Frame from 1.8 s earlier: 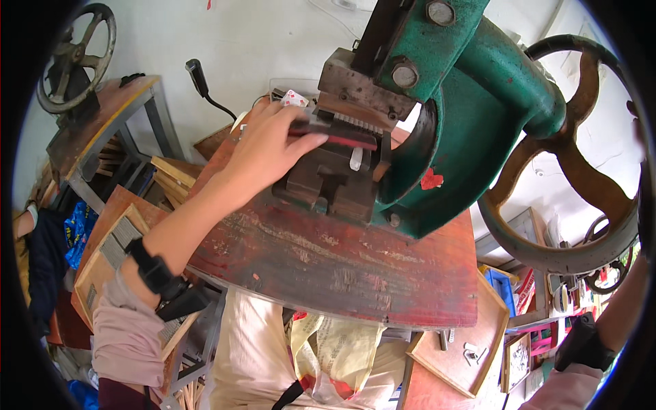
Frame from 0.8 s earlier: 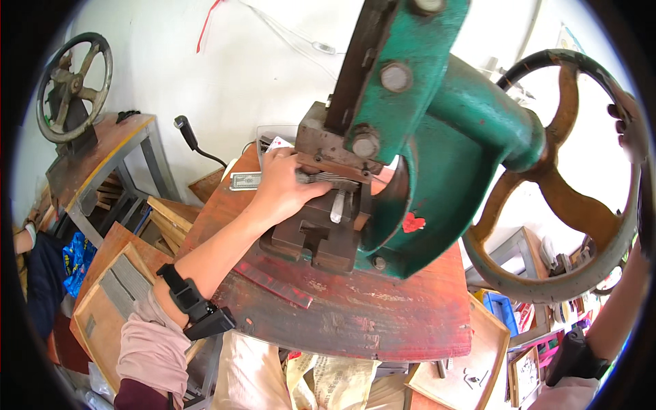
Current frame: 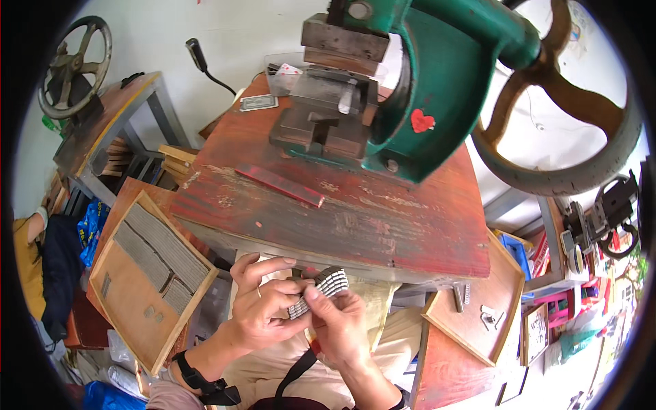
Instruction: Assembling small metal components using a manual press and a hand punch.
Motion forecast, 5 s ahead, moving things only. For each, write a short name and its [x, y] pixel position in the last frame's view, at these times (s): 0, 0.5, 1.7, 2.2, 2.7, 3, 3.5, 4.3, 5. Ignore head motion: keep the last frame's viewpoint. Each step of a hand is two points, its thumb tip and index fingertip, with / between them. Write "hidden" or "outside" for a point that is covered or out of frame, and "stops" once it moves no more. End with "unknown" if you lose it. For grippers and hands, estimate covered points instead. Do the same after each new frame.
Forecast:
stack of metal link strips: [318, 291] [344, 326] [367, 322] [369, 313] [394, 238] [379, 236] [372, 236] [366, 241] [371, 239]
cylindrical steel hand punch: [458, 298] [458, 298] [458, 298] [458, 298] [458, 298] [458, 294] [500, 300] [383, 200] [372, 195]
left hand: [307, 304]/[294, 304] [331, 329]/[316, 334] [348, 333]/[344, 329] [359, 323]/[354, 319] [371, 243]/[359, 234] [352, 246]/[345, 220] [347, 251]/[339, 216] [371, 257]/[365, 235] [373, 262]/[369, 238]
right hand: [312, 290]/[308, 278] [371, 298]/[357, 280] [371, 305]/[369, 282] [385, 294]/[375, 279] [463, 303]/[469, 300] [454, 298]/[460, 293] [483, 311]/[495, 301] [385, 231]/[395, 205] [389, 231]/[399, 205]

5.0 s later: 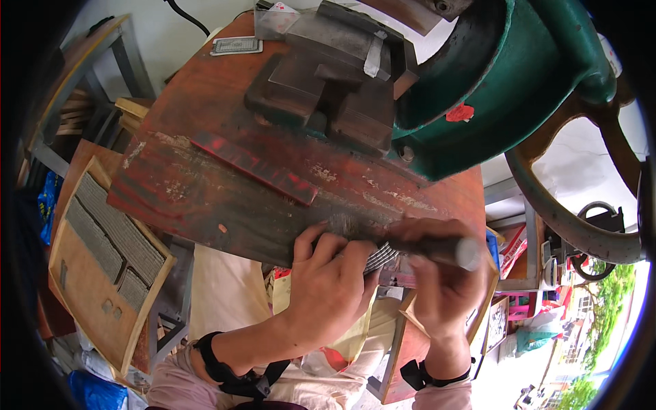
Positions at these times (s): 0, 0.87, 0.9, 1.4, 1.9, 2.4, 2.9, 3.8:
cylindrical steel hand punch: [436, 249] [447, 240] [456, 250] [435, 255] [482, 261] [486, 274] [520, 281] [527, 266]
right hand: [406, 254]/[426, 225] [400, 259]/[413, 234] [405, 259]/[419, 234] [381, 259]/[395, 231] [421, 266]/[437, 244] [400, 272]/[408, 255] [423, 271]/[439, 253] [456, 267]/[463, 247]

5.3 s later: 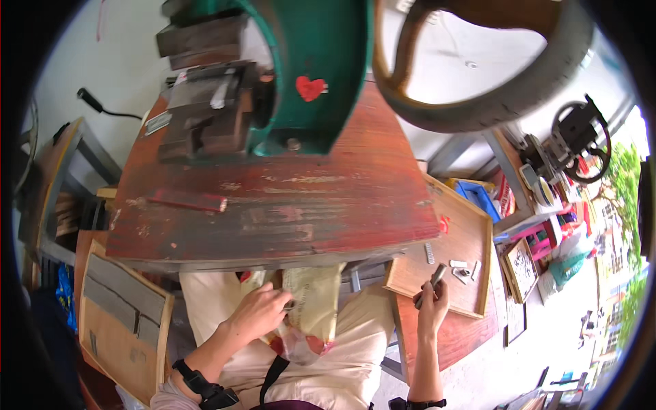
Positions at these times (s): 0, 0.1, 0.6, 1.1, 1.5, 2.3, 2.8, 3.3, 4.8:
flat red bar: [187, 201] [187, 201] [187, 201] [187, 201] [187, 201] [187, 201] [187, 201] [187, 201] [180, 180]
stack of metal link strips: hidden hidden hidden [144, 320] [146, 320] [146, 318] [132, 319] [247, 226] [205, 74]
left hand: [283, 313]/[288, 301] [285, 315]/[287, 306] [218, 306]/[212, 296] [146, 333]/[144, 324] [153, 337]/[148, 325] [151, 334]/[149, 320] [133, 329]/[133, 313] [229, 242]/[232, 226] [172, 196]/[169, 170]
right hand: [429, 283]/[431, 276] [433, 279]/[436, 275] [437, 276]/[442, 276] [440, 259]/[448, 256] [440, 240]/[449, 234] [443, 248]/[448, 244] [452, 239]/[454, 229] [257, 242]/[245, 197] [265, 168]/[259, 139]

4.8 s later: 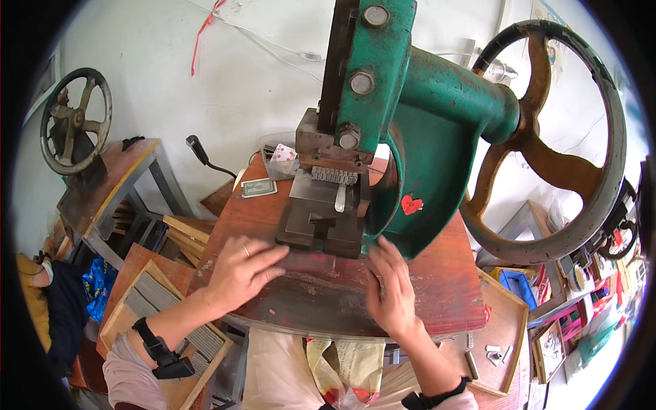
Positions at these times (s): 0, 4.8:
flat red bar: [297, 260] [316, 215]
left hand: [282, 269]/[286, 248] [303, 230]/[284, 207]

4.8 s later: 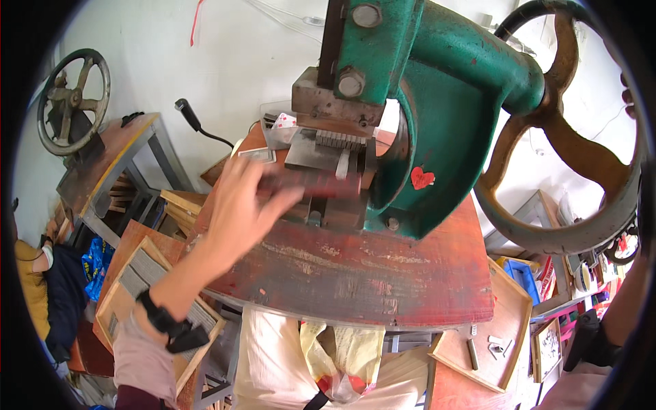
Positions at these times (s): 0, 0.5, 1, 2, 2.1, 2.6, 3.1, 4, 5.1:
flat red bar: [310, 184] [290, 243] stops
stack of metal link strips: [339, 140] [333, 140] [330, 142] [369, 368] [379, 369] [417, 314] [378, 305] [387, 303] [390, 306]
cylindrical steel hand punch: [473, 355] [473, 355] [473, 355] [473, 355] [473, 355] [476, 352] [479, 350] [433, 293] [423, 290]
large spoked press handwheel: hidden hidden [563, 119] [506, 152] stops
left hand: [295, 201]/[273, 175] [322, 152]/[314, 133] [322, 153]/[306, 135] [352, 368]/[344, 372] [364, 367]/[358, 370] [390, 316]/[382, 304] [363, 315]/[365, 279] [381, 320]/[377, 303] [382, 322]/[378, 309]

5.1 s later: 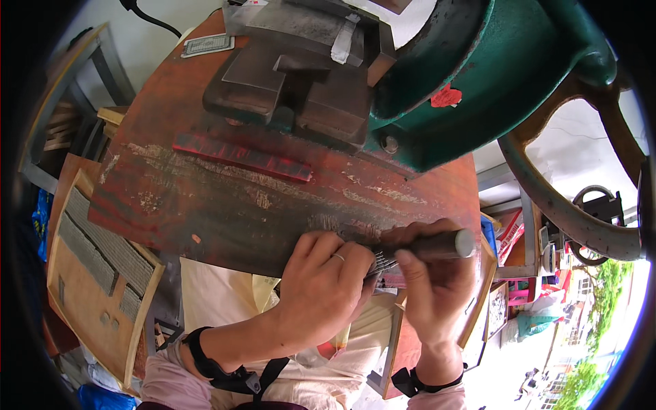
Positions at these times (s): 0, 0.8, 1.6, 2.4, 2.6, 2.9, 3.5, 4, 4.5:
stack of metal link strips: [381, 260] [386, 257] [381, 260] [374, 263] [360, 270] [362, 268] [371, 263] [383, 256] [385, 258]
cylindrical steel hand punch: [430, 246] [480, 285] [432, 274] [463, 268] [422, 266] [426, 258] [465, 278] [505, 260] [442, 244]
left hand: [368, 279]/[366, 264] [367, 276]/[365, 263] [367, 280]/[363, 265] [364, 288]/[366, 247] [357, 286]/[355, 226] [357, 282]/[333, 211] [354, 281]/[341, 216] [370, 274]/[371, 206] [376, 274]/[376, 214]
right hand: [401, 257]/[424, 232] [431, 276]/[451, 262] [397, 280]/[407, 265] [420, 272]/[436, 259] [385, 267]/[405, 248] [382, 263]/[399, 240] [396, 268]/[420, 234] [476, 256]/[501, 238] [406, 247]/[417, 235]

